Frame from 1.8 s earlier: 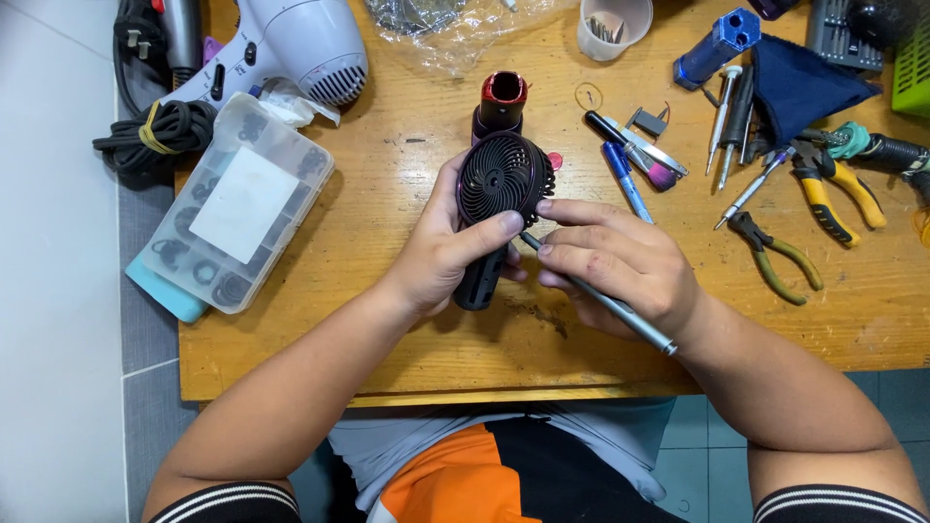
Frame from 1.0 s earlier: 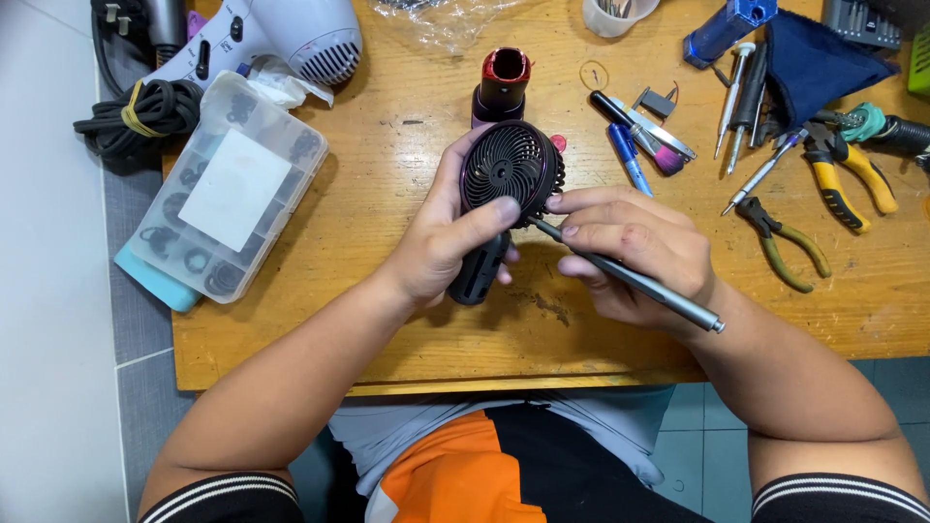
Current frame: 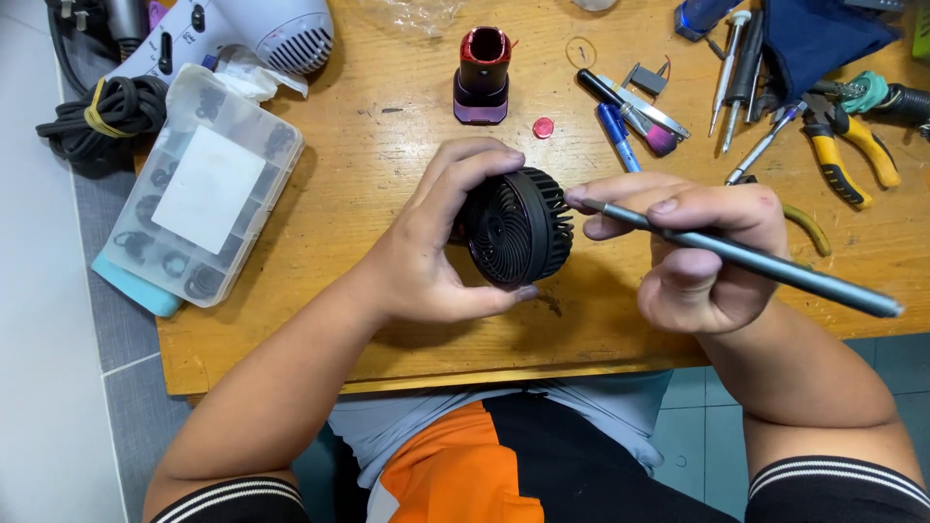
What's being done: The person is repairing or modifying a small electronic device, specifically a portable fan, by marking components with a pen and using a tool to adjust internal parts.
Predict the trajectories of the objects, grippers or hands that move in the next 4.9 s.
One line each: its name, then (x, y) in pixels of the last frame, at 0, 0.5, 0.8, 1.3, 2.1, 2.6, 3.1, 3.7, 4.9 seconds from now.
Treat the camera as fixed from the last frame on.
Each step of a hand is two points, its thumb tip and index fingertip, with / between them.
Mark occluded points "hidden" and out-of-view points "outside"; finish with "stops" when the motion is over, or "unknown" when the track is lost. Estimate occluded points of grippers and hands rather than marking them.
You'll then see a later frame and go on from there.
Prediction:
black portable fan: (513, 225) (505, 224) (506, 224) (516, 228) (515, 235) (523, 238) (539, 186) (523, 188) (527, 190)
gray pen-style precision screwdriver: (741, 256) (700, 286) (688, 282) (737, 263) (707, 246) (614, 185) (655, 182) (715, 235) (650, 250)
left hand: (530, 293)/(514, 160) (501, 275)/(517, 158) (500, 274)/(521, 162) (508, 274)/(524, 179) (510, 288)/(538, 191) (516, 269)/(540, 207) (541, 316)/(469, 157) (527, 270)/(517, 168) (510, 257)/(516, 171)
right hand: (695, 260)/(659, 216) (623, 282)/(599, 246) (608, 279)/(594, 241) (660, 268)/(627, 231) (620, 250)/(603, 213) (571, 228)/(575, 179) (582, 253)/(628, 162) (670, 236)/(613, 184) (573, 244)/(571, 213)

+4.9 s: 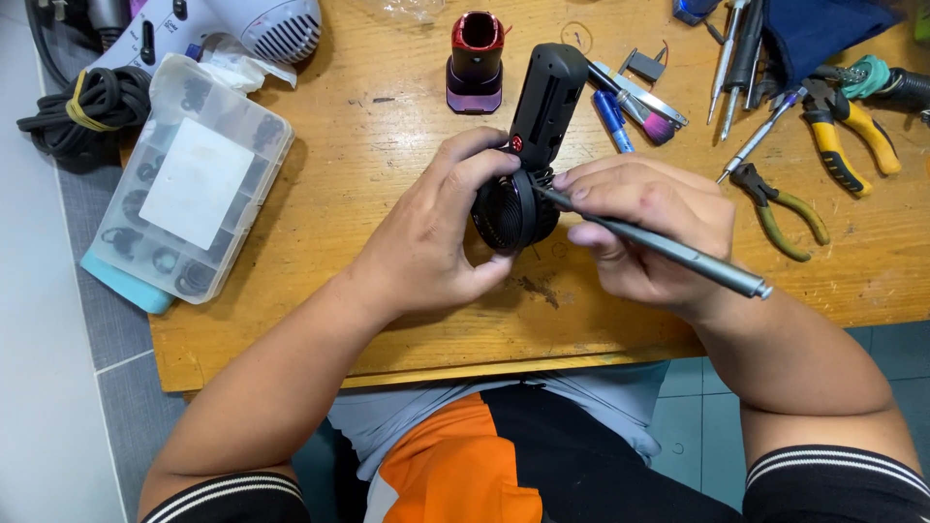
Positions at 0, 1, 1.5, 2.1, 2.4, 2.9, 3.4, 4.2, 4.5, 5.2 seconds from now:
black portable fan: (525, 180) (537, 181) (524, 177) (514, 180) (513, 182) (506, 181) (505, 178) (513, 189) (511, 188) (510, 182)
gray pen-style precision screwdriver: (651, 241) (621, 177) (601, 182) (666, 221) (649, 213) (631, 211) (636, 204) (672, 175) (661, 183) (659, 179)
left hand: (508, 249)/(513, 161) (535, 267)/(510, 161) (527, 260)/(510, 144) (526, 255)/(498, 160) (529, 255)/(497, 163) (524, 254)/(490, 163) (520, 253)/(491, 163) (522, 267)/(501, 174) (520, 265)/(498, 173) (519, 260)/(498, 169)
right hand: (572, 236)/(570, 204) (554, 249)/(584, 151) (535, 253)/(565, 161) (594, 206)/(580, 176) (570, 201)/(576, 168) (553, 196)/(560, 178) (563, 193)/(563, 176) (585, 166)/(596, 138) (581, 166)/(582, 154) (583, 169)/(583, 149)

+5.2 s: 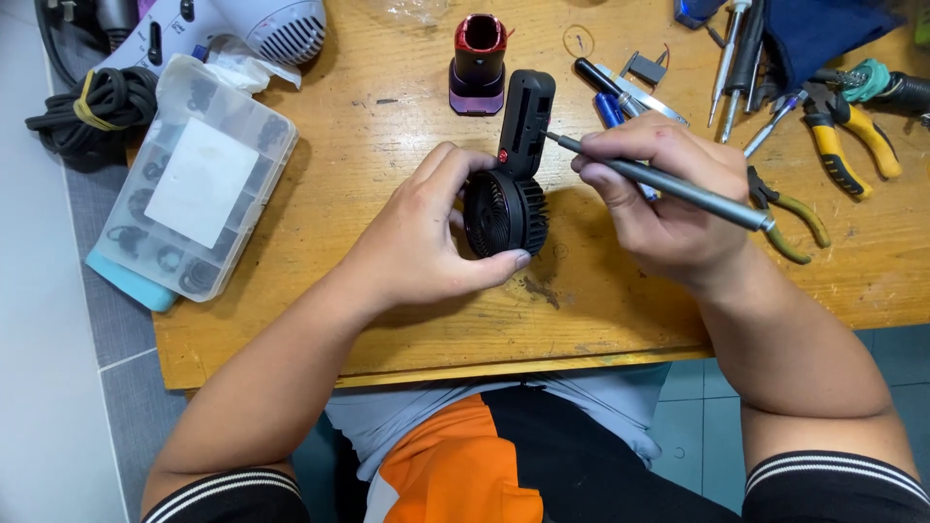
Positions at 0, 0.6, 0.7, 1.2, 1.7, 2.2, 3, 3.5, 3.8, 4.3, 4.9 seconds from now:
black portable fan: (511, 182) (516, 189) (517, 189) (515, 188) (513, 187) (515, 185) (515, 185) (513, 184) (515, 184) (515, 185) (528, 206)
gray pen-style precision screwdriver: (660, 179) (698, 164) (693, 166) (677, 172) (672, 173) (673, 173) (675, 184) (655, 190) (648, 194) (676, 183) (626, 131)
left hand: (520, 259)/(500, 169) (518, 267)/(509, 173) (517, 266)/(509, 172) (516, 267)/(508, 173) (515, 263)/(505, 172) (517, 262)/(508, 168) (517, 263)/(509, 166) (517, 260)/(506, 163) (517, 259)/(505, 170) (517, 261)/(503, 173) (523, 278)/(520, 186)
right hand: (584, 169)/(584, 148) (613, 154)/(617, 131) (606, 154)/(612, 132) (587, 163)/(599, 136) (584, 171)/(594, 144) (586, 164)/(590, 141) (585, 171)/(592, 148) (581, 173)/(579, 157) (584, 176)/(572, 166) (596, 171)/(592, 155) (559, 174)/(588, 105)

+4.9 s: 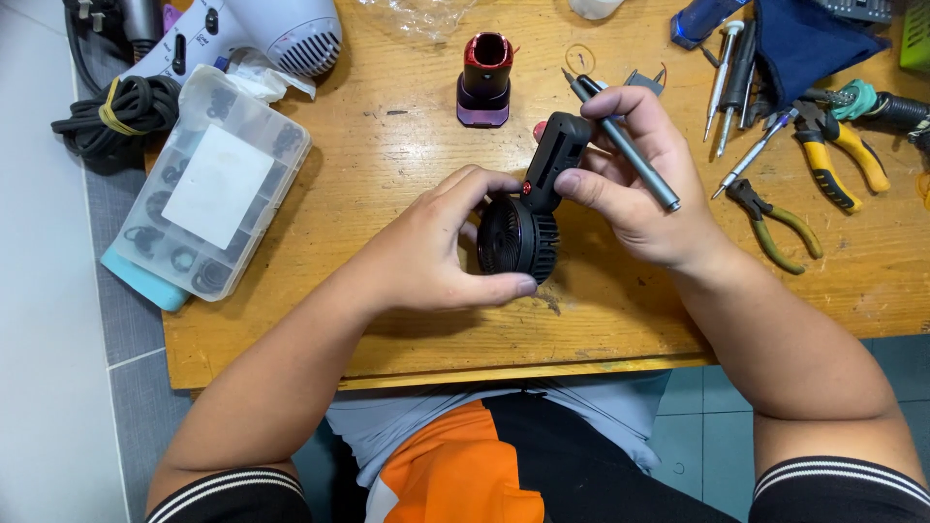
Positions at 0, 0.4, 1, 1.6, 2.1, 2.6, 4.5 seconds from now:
black portable fan: (530, 212) (508, 223) (497, 253) (491, 253) (491, 252) (489, 251) (496, 248)
gray pen-style precision screwdriver: (623, 142) (583, 174) (658, 169) (621, 229) (624, 232) (622, 217) hidden
left hand: (525, 281)/(523, 194) (522, 243)/(514, 199) (512, 226)/(498, 204) (507, 224)/(491, 205) (509, 223)/(491, 205) (509, 219)/(484, 206) (515, 222)/(493, 201)
right hand: (560, 183)/(588, 118) (532, 217)/(545, 152) (605, 171)/(587, 144) (564, 224)/(563, 204) (562, 229)/(567, 207) (553, 228)/(559, 198) outside/(881, 276)

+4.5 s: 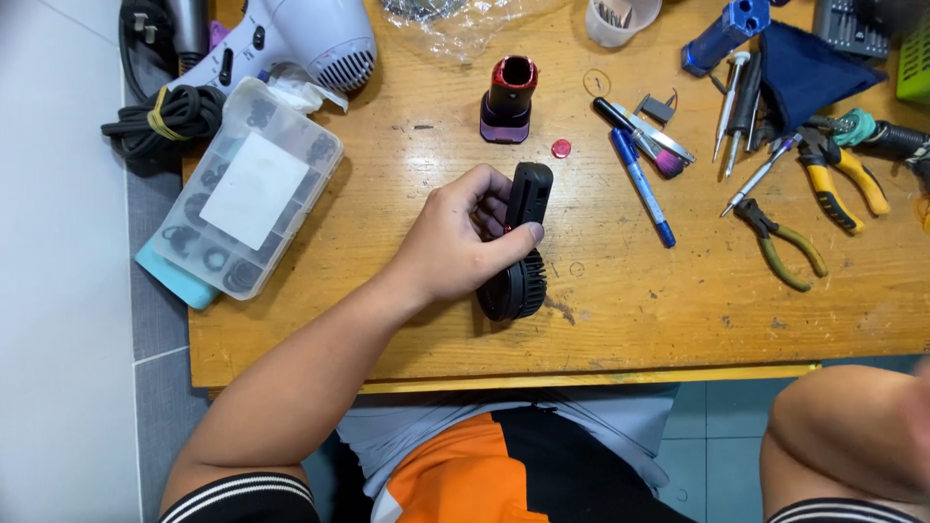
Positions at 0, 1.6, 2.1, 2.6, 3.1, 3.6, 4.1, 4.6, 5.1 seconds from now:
gray pen-style precision screwdriver: hidden hidden hidden (844, 250) (653, 211) (646, 235) (638, 246) (648, 235) (641, 234)

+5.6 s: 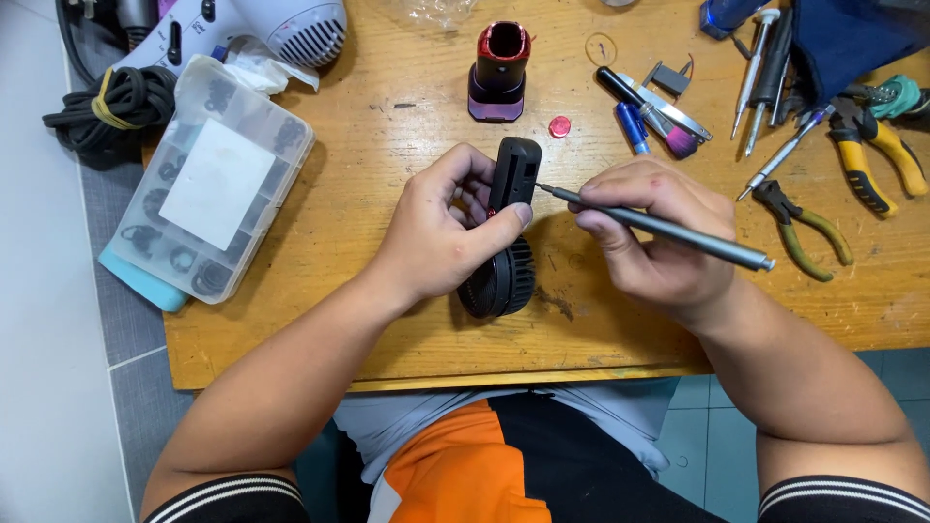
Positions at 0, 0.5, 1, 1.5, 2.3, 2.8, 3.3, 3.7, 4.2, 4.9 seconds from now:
black portable fan: (501, 247) (503, 253) (504, 249) (504, 254) (505, 246) (503, 264) (506, 266) (504, 262) (503, 261) (497, 260)
gray pen-style precision screwdriver: (657, 225) (662, 229) (655, 227) (663, 219) (647, 245) (669, 232) (669, 237) (655, 236) (655, 234) (661, 231)
right hand: (577, 218)/(582, 197) (579, 224)/(584, 198) (568, 223)/(578, 197) (573, 218)/(586, 198) (567, 237)/(568, 218) (578, 214)/(582, 207) (578, 217)/(584, 211) (572, 219)/(570, 216) stops

